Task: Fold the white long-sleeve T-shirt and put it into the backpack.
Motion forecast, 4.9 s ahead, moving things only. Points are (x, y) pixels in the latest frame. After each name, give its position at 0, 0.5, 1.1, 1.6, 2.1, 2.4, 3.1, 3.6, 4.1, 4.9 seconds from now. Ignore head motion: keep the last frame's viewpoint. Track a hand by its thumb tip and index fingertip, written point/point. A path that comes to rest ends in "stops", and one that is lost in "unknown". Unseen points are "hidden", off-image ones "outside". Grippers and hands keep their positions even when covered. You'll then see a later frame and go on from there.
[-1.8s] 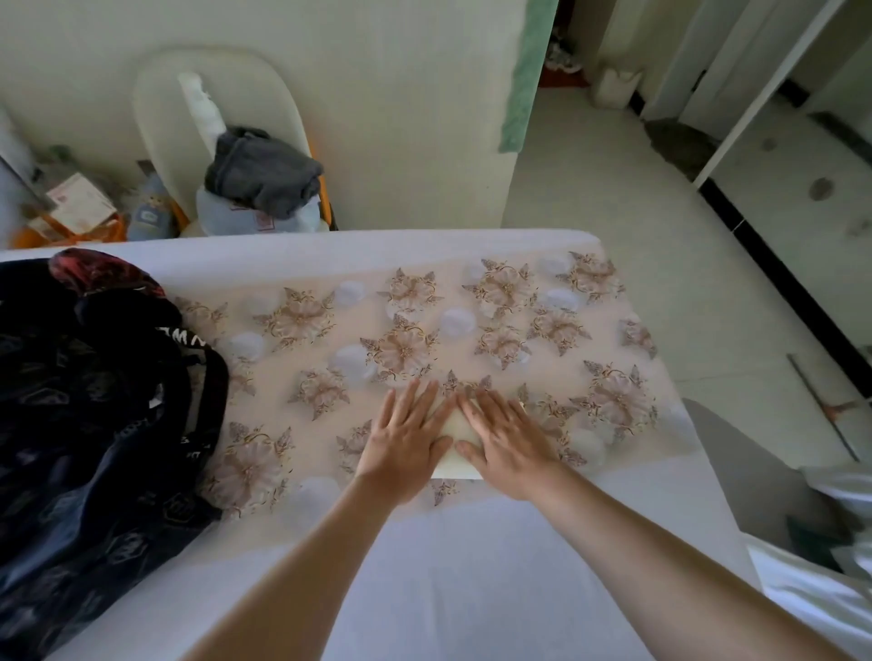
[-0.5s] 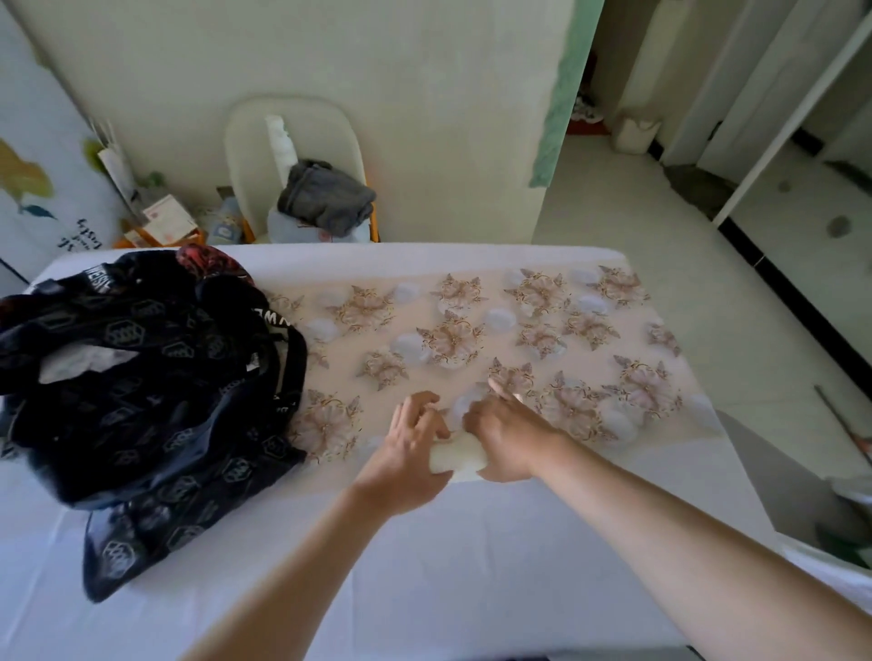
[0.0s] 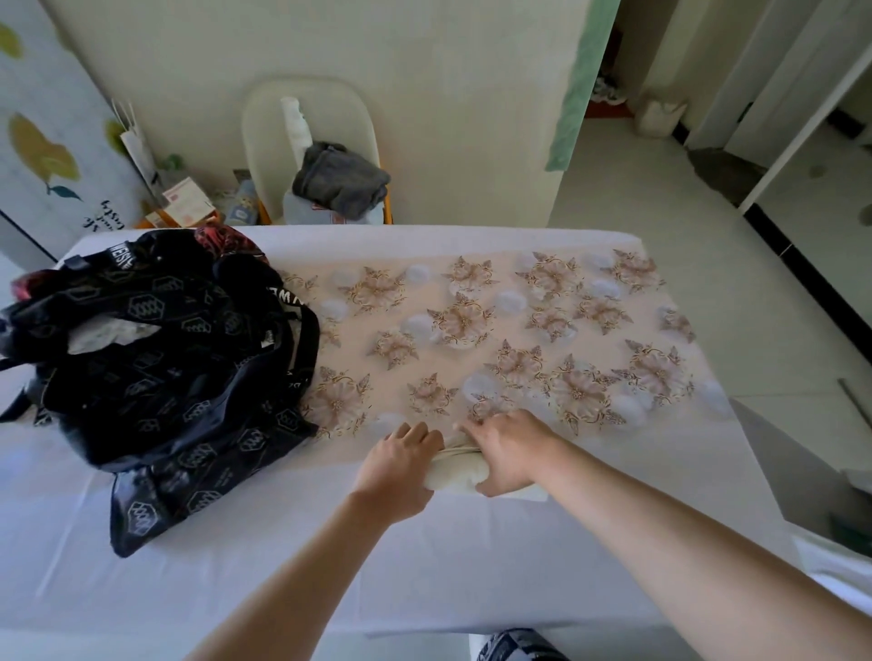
folded white T-shirt: (459, 470) (405, 408) (135, 358) (142, 353) (197, 345) (203, 341) (183, 300) (177, 293) (156, 288) hidden
black patterned backpack: (170, 379) (170, 379) (170, 379) (157, 377) (142, 366) (110, 345) (81, 305) (39, 272) (14, 290) (417, 290)
left hand: (425, 485)/(436, 452) (402, 407)/(397, 374) (42, 302)/(65, 271) (68, 219)/(80, 231) (122, 281)/(152, 261) (120, 221)/(125, 232) (115, 200)/(124, 204) (114, 208)/(119, 207) (148, 243)/(159, 231) (718, 407)/(717, 405)
right hand: (480, 487)/(468, 434) (409, 426)/(407, 383) (131, 353)/(146, 332) (145, 334)/(164, 312) (165, 383)/(165, 313) (185, 361)/(176, 310) (191, 371)/(172, 329) (211, 337)/(194, 300) (162, 311)/(173, 314) (745, 447)/(730, 439)

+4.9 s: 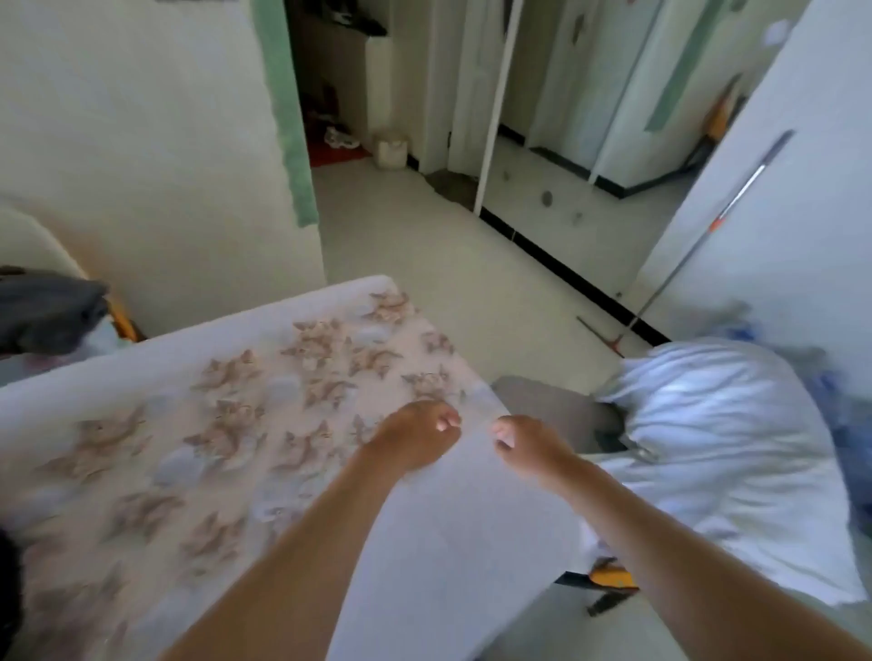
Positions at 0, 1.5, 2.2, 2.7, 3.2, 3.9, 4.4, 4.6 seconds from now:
white long-sleeve T-shirt: (729, 429) (811, 396) (742, 301) (387, 379) (352, 450) (351, 397) (343, 365) (345, 359)
left hand: (458, 430)/(461, 425) (808, 395)/(810, 360) (625, 257)/(665, 248) (259, 352)/(285, 353) (285, 479)/(303, 454) (279, 370)/(297, 363) (281, 366)/(275, 347) (340, 457)/(316, 439)
right hand: (497, 444)/(488, 440) (848, 397)/(838, 375) (737, 291)/(730, 271) (395, 325)/(396, 303) (393, 465)/(386, 437) (376, 368)/(367, 348) (357, 340)/(341, 329) (377, 419)/(376, 406)

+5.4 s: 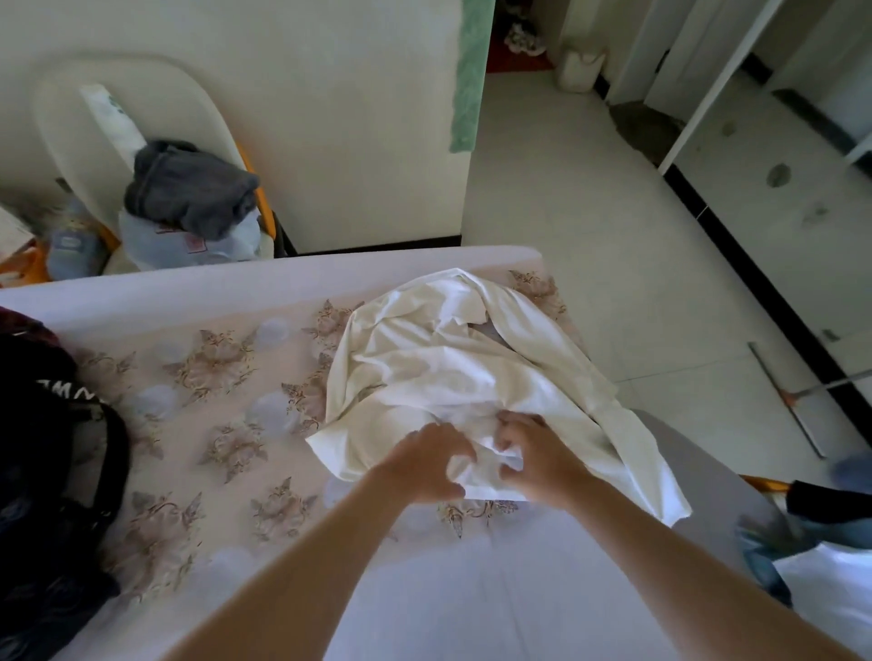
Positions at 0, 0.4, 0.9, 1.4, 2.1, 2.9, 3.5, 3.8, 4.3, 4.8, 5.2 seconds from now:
white long-sleeve T-shirt: (470, 388) (475, 381) (434, 444) (393, 489) (310, 509) (324, 493) (150, 454) outside hidden (72, 482) (302, 408)
left hand: (460, 484)/(471, 460) (434, 423)/(449, 429) (223, 456)/(263, 463) (268, 537)/(294, 523) (185, 562)/(186, 548) (167, 436)/(172, 437) outside unknown
right hand: (502, 472)/(502, 453) (532, 444)/(517, 446) (412, 477)/(415, 475) (392, 534)/(380, 521) (292, 585)/(281, 589) (289, 370)/(298, 371) (244, 82)/(305, 174) unknown

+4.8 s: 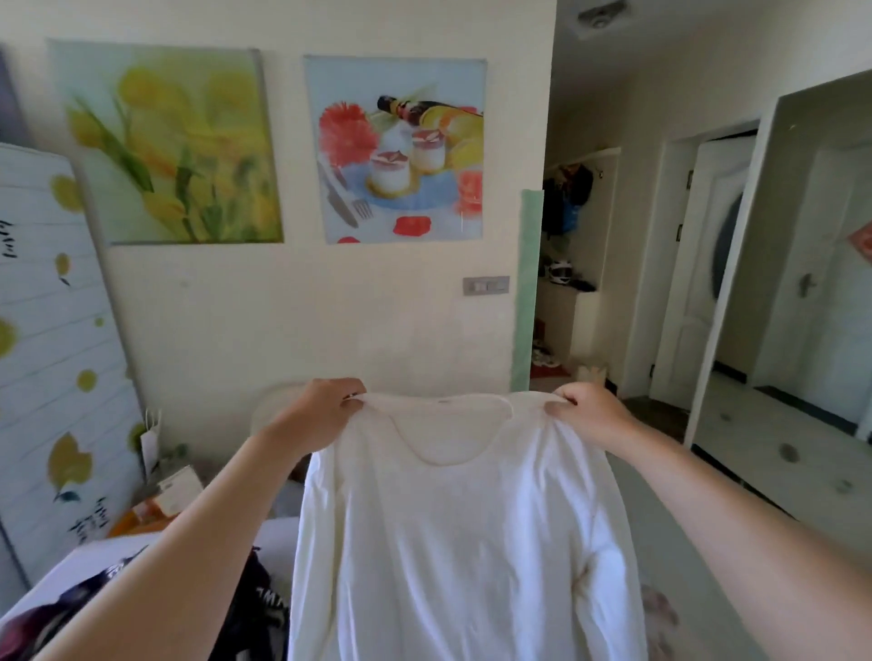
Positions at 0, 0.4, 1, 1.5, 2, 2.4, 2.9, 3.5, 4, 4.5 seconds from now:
white long-sleeve T-shirt: (456, 545) (474, 584) (472, 639) (470, 621) (482, 629) (486, 627) (472, 630) (477, 613) (461, 605) (466, 608)
left hand: (354, 400)/(364, 405) (394, 459)/(387, 460) (510, 603)/(505, 574) (498, 585)/(495, 559) (451, 534)/(446, 533) (468, 532)/(464, 506) outside (396, 636)/(405, 617) outside outside
right hand: (546, 404)/(563, 423) (526, 460)/(540, 481) (571, 630)/(586, 630) (611, 561)/(601, 528) (560, 582)/(558, 576) (550, 567)/(549, 535) outside (564, 627)/(555, 596) outside/(507, 613) outside

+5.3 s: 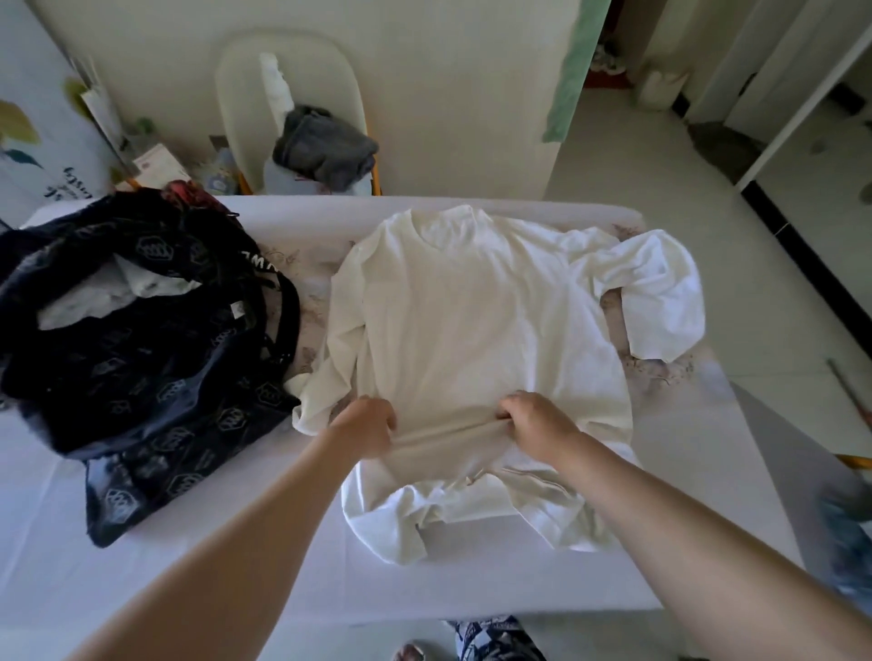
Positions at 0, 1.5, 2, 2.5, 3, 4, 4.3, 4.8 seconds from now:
white long-sleeve T-shirt: (477, 368) (474, 362) (445, 364) (430, 364) (467, 363) (470, 330) (468, 335) (492, 332)
left hand: (376, 435)/(392, 428) (379, 278)/(390, 251) (320, 327)/(317, 329) (277, 271)/(297, 256) (410, 282)/(410, 277) (558, 278)/(556, 250) (605, 314)/(611, 289) (553, 254)/(543, 233)
right hand: (517, 423)/(502, 423) (489, 253)/(484, 238) (400, 325)/(389, 292) (398, 337)/(386, 305) (533, 278)/(523, 260) (638, 278)/(650, 252) (691, 289)/(692, 298) (577, 247)/(570, 233)

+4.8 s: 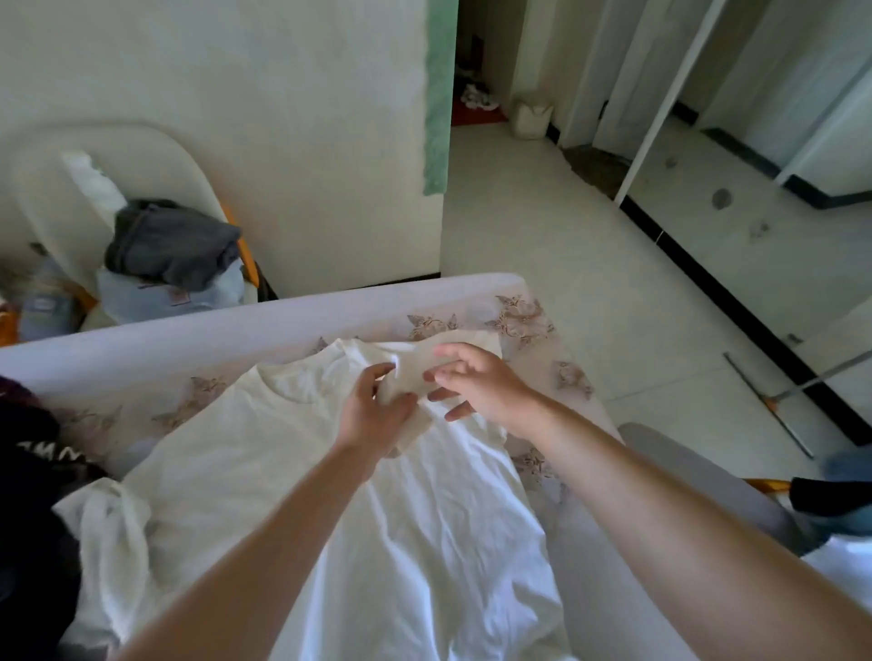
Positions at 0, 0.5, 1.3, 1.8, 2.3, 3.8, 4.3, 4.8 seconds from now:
white long-sleeve T-shirt: (354, 511) (365, 538) (359, 524) (351, 522) (336, 540) (337, 538) (314, 553) (308, 562)
left hand: (415, 387)/(399, 363) (296, 505)/(293, 457) (269, 484)/(278, 460) (225, 515)/(241, 498) (153, 500)/(167, 485) (218, 530)/(223, 485) (110, 639)/(75, 569) (156, 524)/(165, 501)
right hand: (440, 376)/(431, 356) (439, 452)/(418, 446) (432, 394)/(408, 382) (424, 396)/(404, 365) (371, 457)/(333, 416) (387, 469)/(363, 422) (101, 574)/(109, 557) (296, 403)/(272, 387)

